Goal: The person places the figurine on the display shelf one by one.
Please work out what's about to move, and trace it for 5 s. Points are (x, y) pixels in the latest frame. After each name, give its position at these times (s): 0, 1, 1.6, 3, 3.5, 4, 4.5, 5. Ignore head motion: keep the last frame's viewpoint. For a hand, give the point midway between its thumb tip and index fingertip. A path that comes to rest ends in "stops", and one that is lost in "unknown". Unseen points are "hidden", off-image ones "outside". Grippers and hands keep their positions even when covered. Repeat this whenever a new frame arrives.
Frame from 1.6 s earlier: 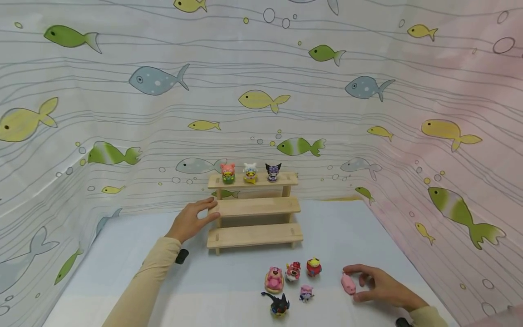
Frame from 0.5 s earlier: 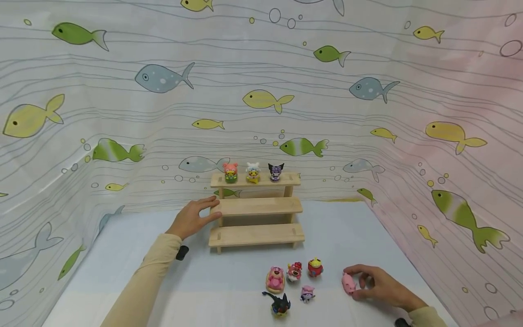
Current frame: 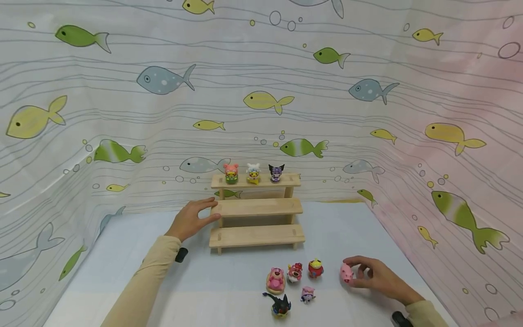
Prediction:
pink pig figurine: (346, 273) (323, 236) (302, 225) (245, 205) (234, 204) stops
right hand: (342, 274) (319, 238) (297, 227) (240, 205) (228, 205) (227, 207) (227, 207) (232, 205)

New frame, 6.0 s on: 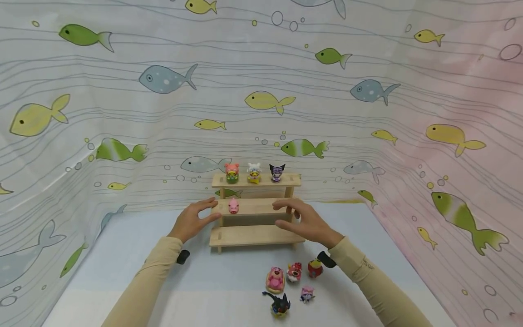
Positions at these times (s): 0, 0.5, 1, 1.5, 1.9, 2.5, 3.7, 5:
green-headed alien figurine in red: (315, 268) (315, 268) (315, 268) (315, 268) (315, 268) (314, 268) (313, 265) (303, 239)
right hand: (270, 216) (294, 235) (318, 248) (314, 261) (313, 266) (312, 267) (310, 266) (301, 241)

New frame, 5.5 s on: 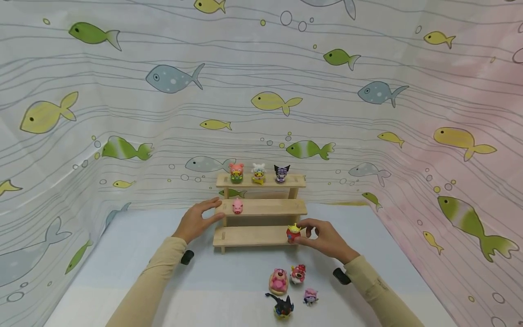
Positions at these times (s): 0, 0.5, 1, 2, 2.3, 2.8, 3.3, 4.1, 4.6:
green-headed alien figurine in red: (293, 233) (281, 221) (267, 207) (259, 199) stops
right hand: (291, 235) (278, 221) (264, 208) (255, 199) (255, 199) (258, 197) (276, 201) (294, 246) (294, 270)

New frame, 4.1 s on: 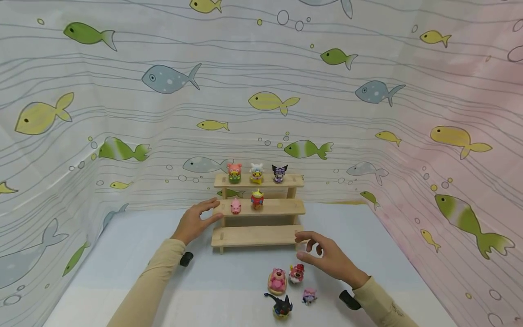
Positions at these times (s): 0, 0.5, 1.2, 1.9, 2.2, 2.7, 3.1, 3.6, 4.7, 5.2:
red and white bear figurine: (296, 273) (296, 273) (297, 272) (297, 271) (296, 271) (296, 271) (296, 271) (297, 268) (297, 246) (293, 227)
right hand: (292, 246) (293, 269) (293, 274) (291, 274) (291, 275) (291, 275) (291, 276) (291, 271) (292, 249) (289, 230)

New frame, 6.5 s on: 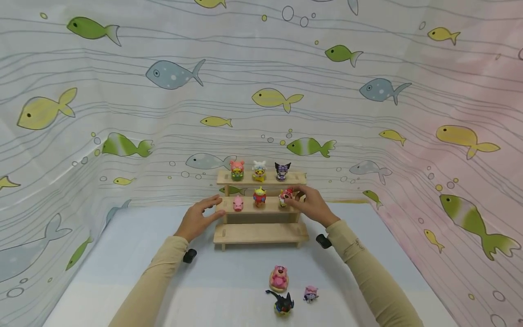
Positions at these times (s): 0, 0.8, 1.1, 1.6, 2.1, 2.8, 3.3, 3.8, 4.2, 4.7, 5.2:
right hand: (281, 197) (279, 194) (280, 194) (280, 195) (283, 194) (297, 219) (305, 245) (310, 271) (305, 282) (305, 291) (304, 292)

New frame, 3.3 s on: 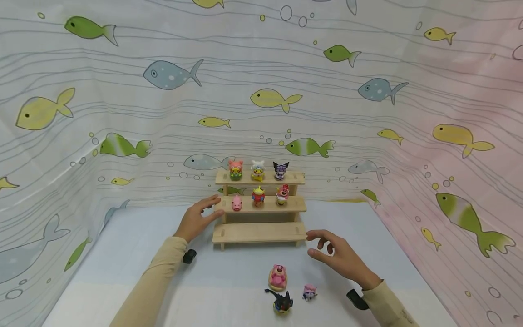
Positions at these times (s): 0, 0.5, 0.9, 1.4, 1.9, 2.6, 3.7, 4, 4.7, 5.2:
small pink and purple figurine: (309, 292) (309, 292) (309, 292) (309, 292) (309, 291) (309, 292) (309, 282) (308, 276) (301, 261) (290, 247)
left hand: (216, 206) (216, 206) (216, 206) (217, 206) (216, 206) (214, 215) (217, 234) stops
right hand: (303, 244) (308, 270) (304, 281) (303, 290) (303, 291) (305, 293) (304, 281) (303, 278) (296, 262) (284, 248)

